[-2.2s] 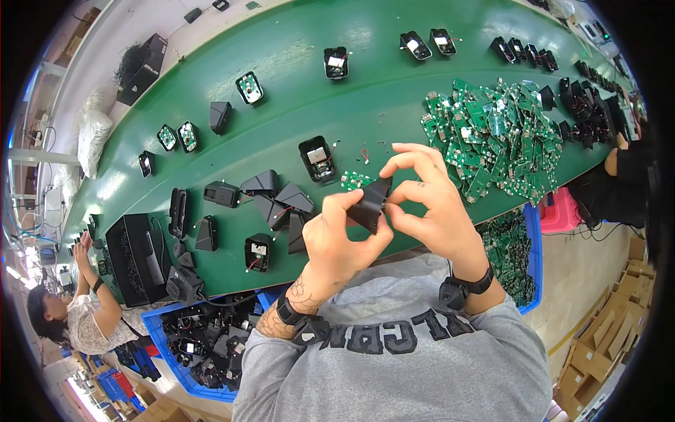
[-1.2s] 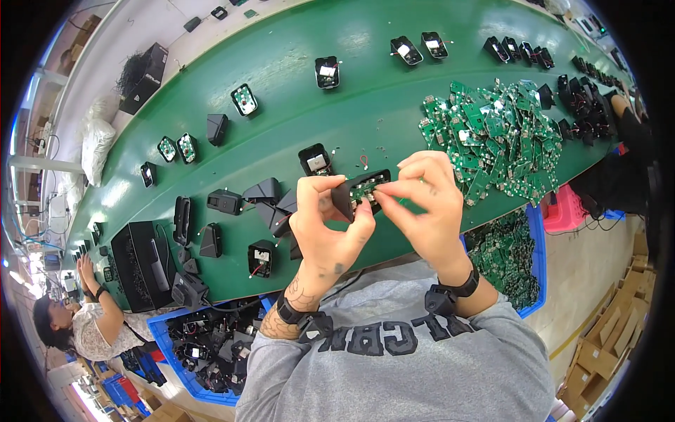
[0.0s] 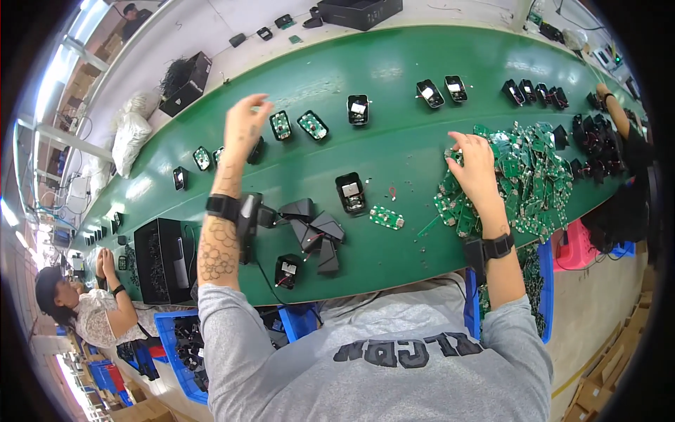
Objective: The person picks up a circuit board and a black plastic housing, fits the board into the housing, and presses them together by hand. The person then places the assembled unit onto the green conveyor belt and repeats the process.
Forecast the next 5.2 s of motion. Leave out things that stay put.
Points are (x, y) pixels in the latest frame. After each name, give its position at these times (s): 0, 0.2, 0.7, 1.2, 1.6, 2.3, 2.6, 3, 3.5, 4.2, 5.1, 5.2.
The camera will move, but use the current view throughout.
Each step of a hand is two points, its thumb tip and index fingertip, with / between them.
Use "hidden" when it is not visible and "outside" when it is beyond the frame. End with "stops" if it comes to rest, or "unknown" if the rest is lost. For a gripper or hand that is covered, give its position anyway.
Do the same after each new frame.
black plastic housing: (180, 178) (177, 181) (174, 184) (231, 198) (354, 230) (371, 230) (382, 234) (386, 231) (393, 233) (390, 219) (383, 225) (383, 225)
green circuit board: hidden hidden hidden (420, 194) (417, 227) (390, 234) (384, 234) (386, 230) (392, 233) (390, 219) (393, 225) (393, 226)
left hand: (263, 109)/(259, 101) (179, 151)/(172, 156) (176, 182)/(172, 185) (234, 204)/(233, 176) (352, 245)/(345, 193) (372, 249)/(368, 194) (390, 258)/(373, 194) (394, 253)/(371, 193) (394, 250)/(388, 206) (403, 236)/(380, 194) (393, 237)/(380, 205) (394, 237)/(381, 206)
right hand: (451, 158)/(453, 147) (449, 159)/(447, 145) (432, 196)/(414, 170) (428, 190)/(425, 169) (421, 206)/(418, 198) (398, 219)/(398, 213) (395, 224)/(390, 214) (397, 226)/(400, 210) (396, 229)/(406, 197) (406, 223)/(408, 218) (404, 234)/(412, 232) (404, 234)/(412, 232)

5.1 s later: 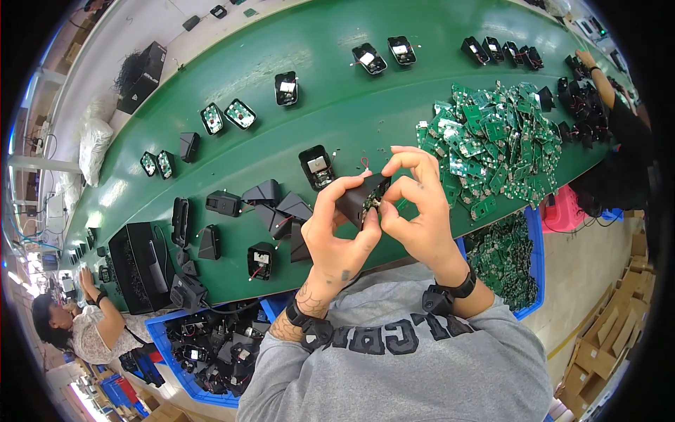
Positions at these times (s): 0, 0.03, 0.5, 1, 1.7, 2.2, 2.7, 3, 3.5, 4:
black plastic housing: (362, 200) (362, 201) (368, 209) (367, 202) (367, 208) (375, 208) (367, 193) (369, 197) (400, 214) (288, 84)
green circuit board: (373, 200) (374, 201) (381, 210) (376, 202) (375, 206) (375, 208) (376, 191) (376, 194) (315, 115) (288, 83)
left hand: (374, 213)/(357, 179) (375, 213)/(358, 180) (388, 218)/(362, 189) (377, 213)/(354, 182) (377, 214)/(358, 182) (367, 207)/(366, 184) (368, 202)/(353, 170) (368, 204)/(350, 173) (390, 227)/(385, 191) (286, 88)/(284, 69)
right hand: (387, 209)/(396, 207) (387, 210)/(396, 207) (390, 217)/(401, 212) (390, 212)/(400, 211) (390, 211)/(396, 205) (402, 215)/(399, 214) (385, 210)/(388, 197) (387, 208)/(388, 196) (405, 213)/(410, 194) (450, 145)/(449, 126)

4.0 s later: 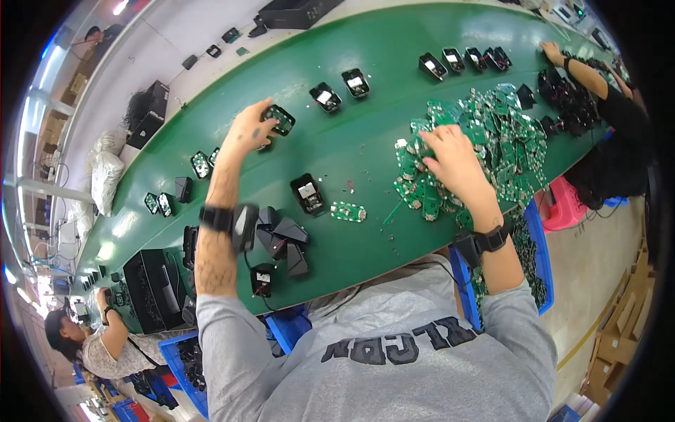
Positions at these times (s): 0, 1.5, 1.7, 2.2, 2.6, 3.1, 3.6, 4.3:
black plastic housing: (278, 120) (253, 134) stops
green circuit board: (278, 119) (253, 133) stops
black plastic housing: (325, 98) (324, 209) (327, 209) (327, 210) (326, 212) (342, 219) (347, 223) (367, 237)
green circuit board: hidden (393, 189) (375, 206) (365, 236) (362, 220) (359, 232) (361, 228) (373, 233)
left hand: (277, 124)/(275, 106) (311, 215)/(314, 181) (331, 222)/(317, 186) (348, 221)/(329, 190) (350, 225)/(333, 193) (351, 236)/(344, 196) (350, 237)/(348, 193) (380, 252)/(357, 197)
right hand: (430, 160)/(428, 142) (394, 176)/(386, 184) (386, 186)/(378, 193) (379, 231)/(376, 206) (375, 217)/(373, 196) (371, 222)/(365, 205) (374, 225)/(365, 204) (373, 237)/(363, 206)

